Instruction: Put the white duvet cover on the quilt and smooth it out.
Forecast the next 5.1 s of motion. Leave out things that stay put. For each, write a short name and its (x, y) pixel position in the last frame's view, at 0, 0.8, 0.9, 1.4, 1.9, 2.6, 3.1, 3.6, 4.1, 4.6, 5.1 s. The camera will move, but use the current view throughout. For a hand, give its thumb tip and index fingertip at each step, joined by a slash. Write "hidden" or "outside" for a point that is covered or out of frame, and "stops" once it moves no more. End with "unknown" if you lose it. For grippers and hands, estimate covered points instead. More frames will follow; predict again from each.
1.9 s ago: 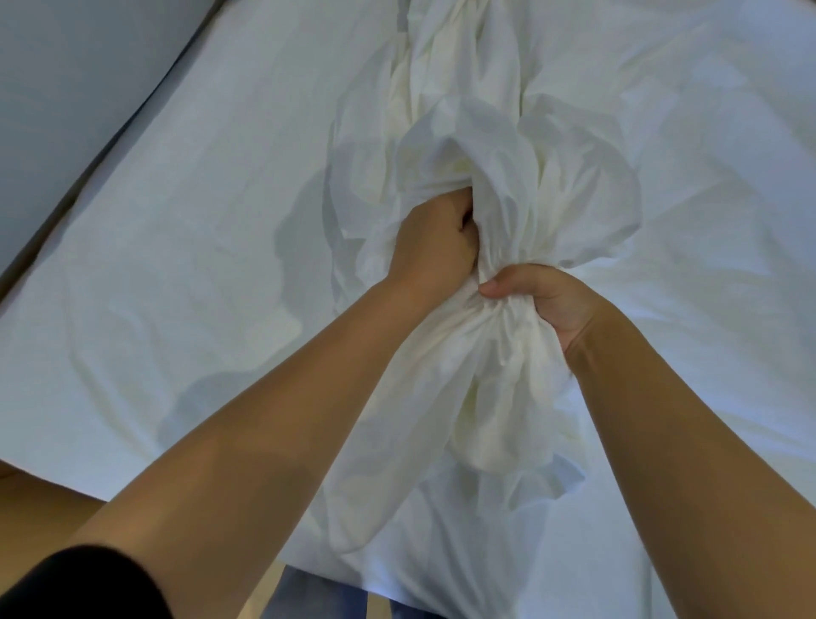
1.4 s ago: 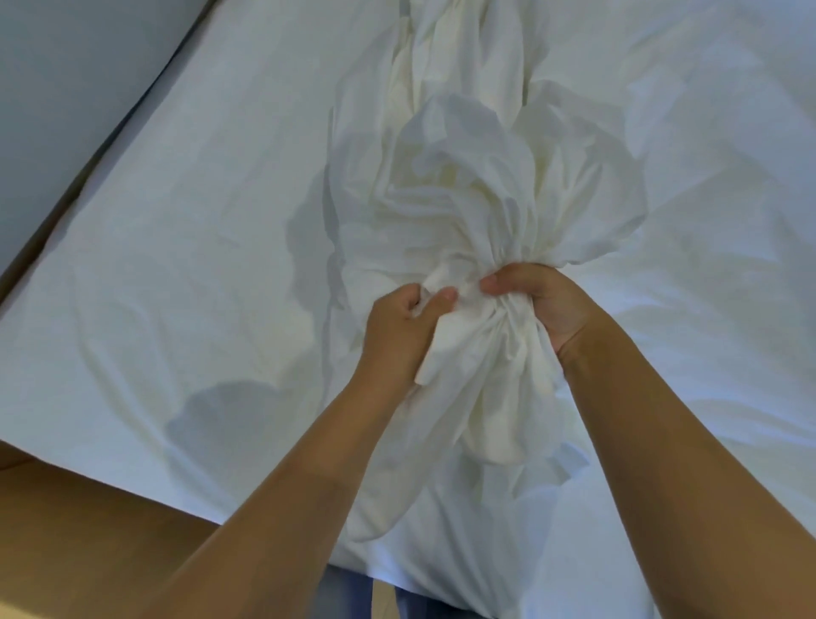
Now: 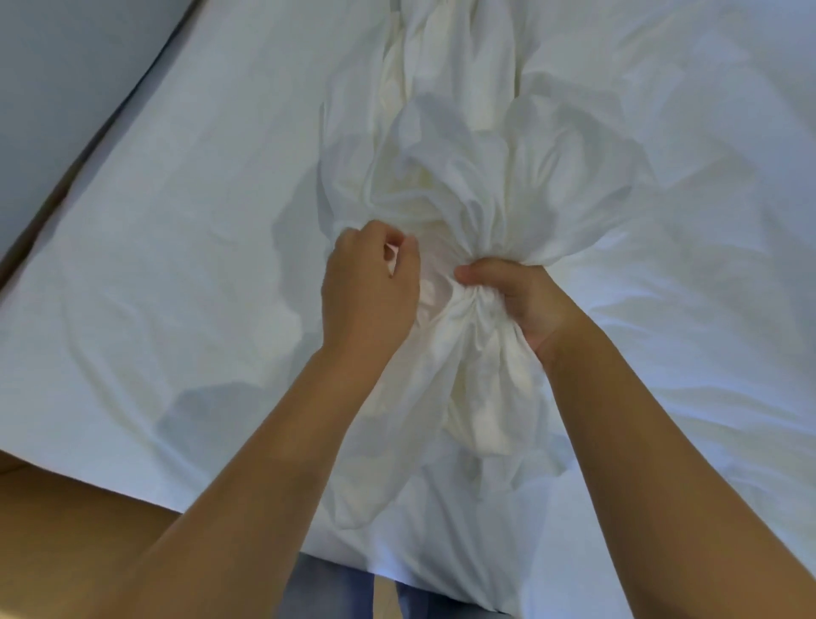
white duvet cover: (459, 230) (560, 221) (590, 223) (710, 270) (669, 261) (761, 141) (649, 179) (609, 189) (616, 175) (556, 183) (569, 198)
white quilt: (720, 236) (720, 236) (720, 236) (720, 236) (720, 236) outside outside outside outside (792, 308) (802, 327)
left hand: (414, 232)/(405, 255) (656, 292)/(640, 285) (711, 316)/(678, 306) (781, 394)/(739, 380) (695, 380)/(694, 368) (744, 295)/(726, 257) (634, 304)/(611, 283) (579, 283)/(566, 282) (590, 255)/(563, 223) (546, 276)/(536, 248) (549, 278)/(556, 266)
right hand: (447, 281)/(435, 260) (578, 321)/(603, 296) (598, 330)/(624, 303) (722, 415)/(698, 399) (674, 443)/(727, 399) (721, 199)/(714, 200) (685, 217)/(698, 208) (575, 338)/(602, 326) (643, 270)/(616, 262) (548, 267)/(541, 269) (546, 281)/(541, 240)

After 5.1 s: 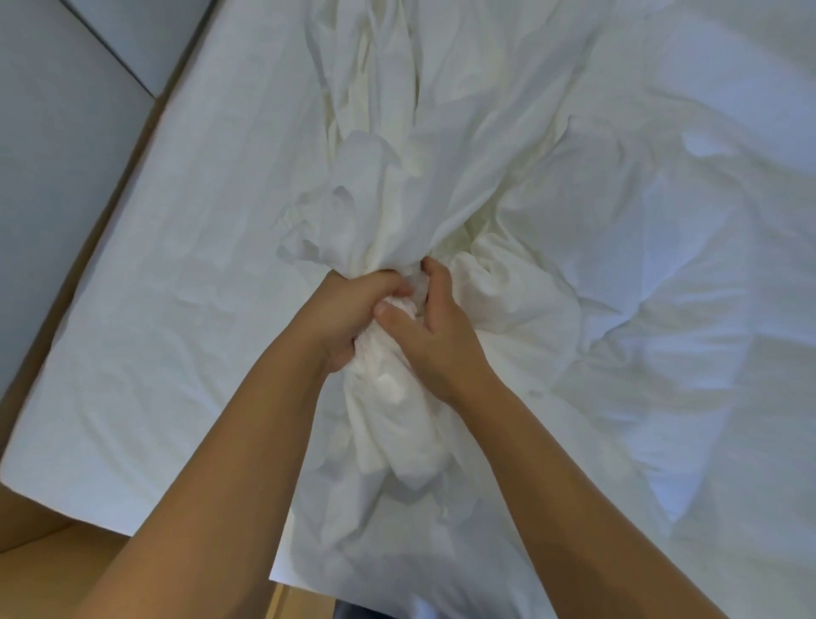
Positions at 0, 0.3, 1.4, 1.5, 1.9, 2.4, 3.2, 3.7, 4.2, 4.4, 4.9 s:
white duvet cover: (402, 211) (408, 216) (416, 239) (416, 239) (415, 245) (433, 225) (423, 184) (427, 194) (437, 187) (437, 156) (426, 165)
white quilt: (663, 294) (671, 315) (642, 307) (641, 305) (666, 317) outside outside outside outside outside outside
left hand: (408, 290)/(418, 276) (397, 272)/(431, 277) (369, 295)/(372, 281) (388, 294)/(389, 302) (396, 296)/(400, 316) (371, 269)/(382, 271) (400, 252)/(412, 255) (404, 277)/(412, 265) (418, 263)/(405, 275) (407, 235)/(392, 238) (394, 282)/(369, 261)
right hand: (375, 297)/(403, 254) (331, 344)/(374, 274) (398, 308)/(392, 291) (402, 308)/(394, 293) (405, 307)/(407, 290) (447, 289)/(450, 276) (458, 306)/(436, 284) (432, 324)/(420, 300) (441, 296)/(429, 286) (460, 243)/(436, 243) (442, 273)/(421, 265)

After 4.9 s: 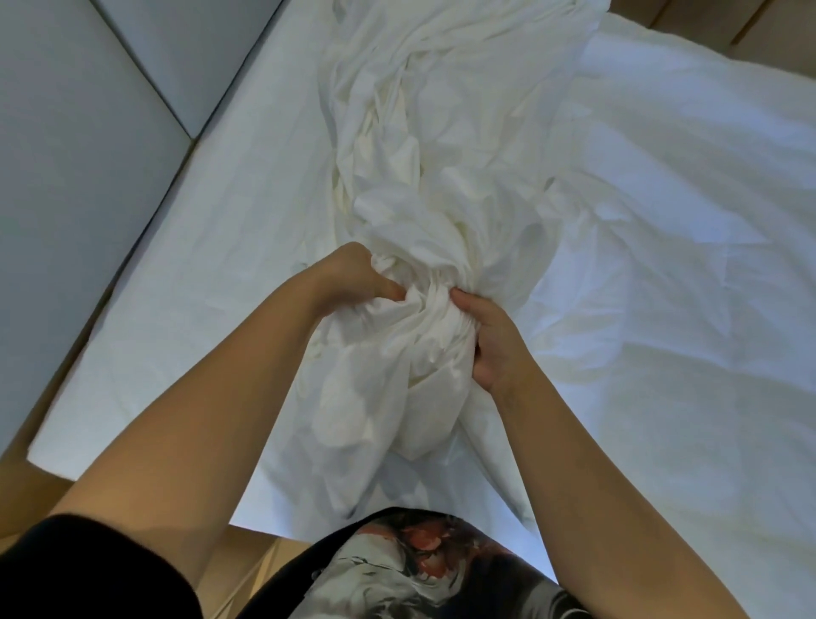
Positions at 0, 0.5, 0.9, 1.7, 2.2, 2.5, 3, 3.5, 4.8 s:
white duvet cover: (433, 230) (435, 206) (441, 211) (442, 222) (443, 223) (460, 215) (456, 234) stops
white quilt: (676, 306) (691, 306) (673, 306) (669, 299) (669, 302) (695, 301) (674, 310) stops
left hand: (411, 296)/(391, 283) (401, 279)/(384, 261) (404, 263)/(405, 256) (419, 269)/(418, 275) (414, 273)/(396, 289) (400, 232)/(396, 250) (396, 294)/(395, 299) (400, 290)/(370, 294) (398, 301)/(383, 305)
right hand: (442, 292)/(428, 287) (440, 282)/(442, 274) (427, 305)/(421, 287) (445, 307)/(429, 296) (460, 305)/(447, 289) (510, 315)/(506, 302) (511, 340)/(552, 352) (416, 290)/(425, 297) (402, 313)/(417, 290)

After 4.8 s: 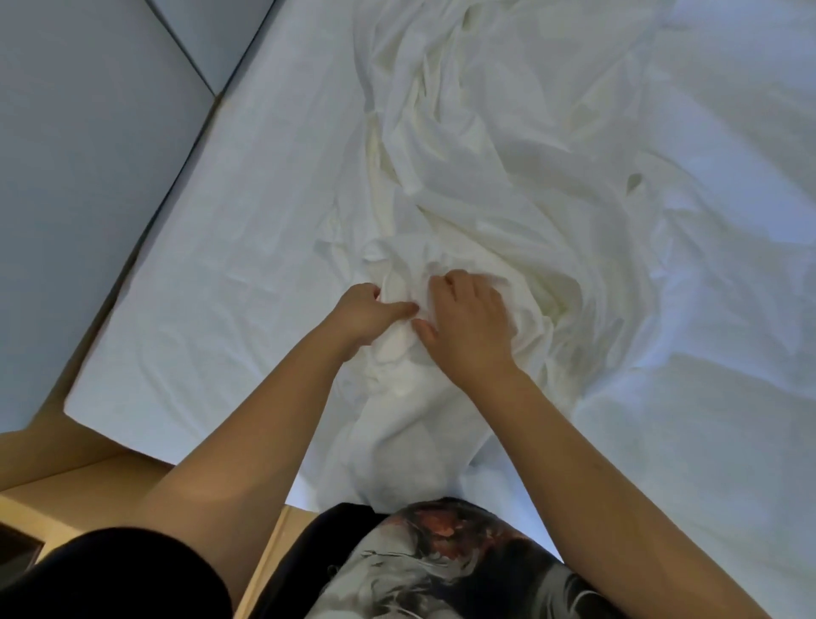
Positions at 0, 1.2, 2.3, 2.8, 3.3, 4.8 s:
white duvet cover: (491, 223) (483, 226) (475, 234) (482, 233) (492, 234) (333, 302)
left hand: (419, 299)/(403, 301) (418, 289)/(424, 302) (428, 310)/(404, 299) (417, 316)/(411, 312) (453, 298)/(448, 295) (256, 387)/(241, 398)
right hand: (423, 314)/(441, 289) (503, 303)/(499, 299) (486, 312)/(482, 272) (478, 329)/(473, 291) (477, 322)/(485, 281) (363, 406)/(363, 377)

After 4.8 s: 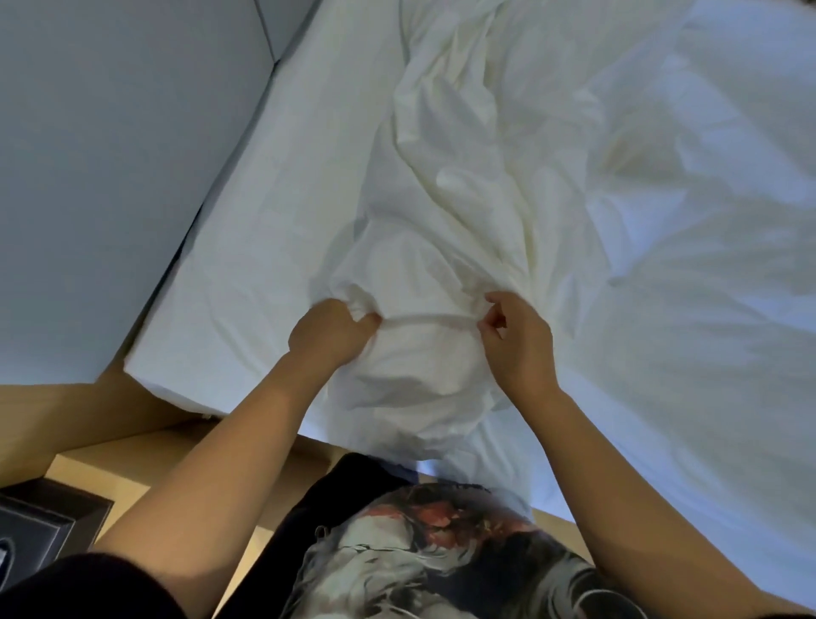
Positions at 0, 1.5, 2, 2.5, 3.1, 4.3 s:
white duvet cover: (459, 223) (481, 232) (505, 213) (585, 203) (575, 246) (772, 236)
left hand: (378, 309)/(355, 325) (456, 294)/(473, 271) (485, 280)/(489, 259) (439, 227)/(430, 198) (428, 236)/(419, 213) (674, 223)/(668, 223)
right hand: (490, 316)/(486, 292) (495, 293)/(506, 289) (547, 271)/(526, 263) (700, 313)/(715, 278) (669, 351)/(678, 344) outside

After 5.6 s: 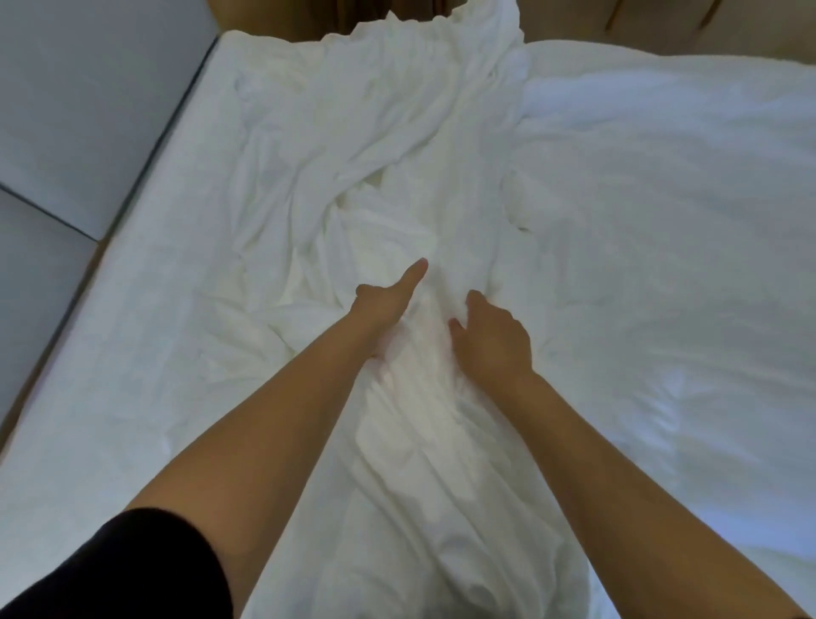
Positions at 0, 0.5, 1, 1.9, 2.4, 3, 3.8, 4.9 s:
white duvet cover: (383, 262) (437, 254) (450, 273) (494, 347) (524, 415) (560, 474) (528, 414) (499, 429)
left hand: (424, 257)/(375, 294) (613, 235)/(618, 246) (630, 246)/(643, 272) outside (596, 581)/(613, 502) (691, 544)/(642, 472) (550, 450)/(526, 442) (478, 491)/(500, 449)

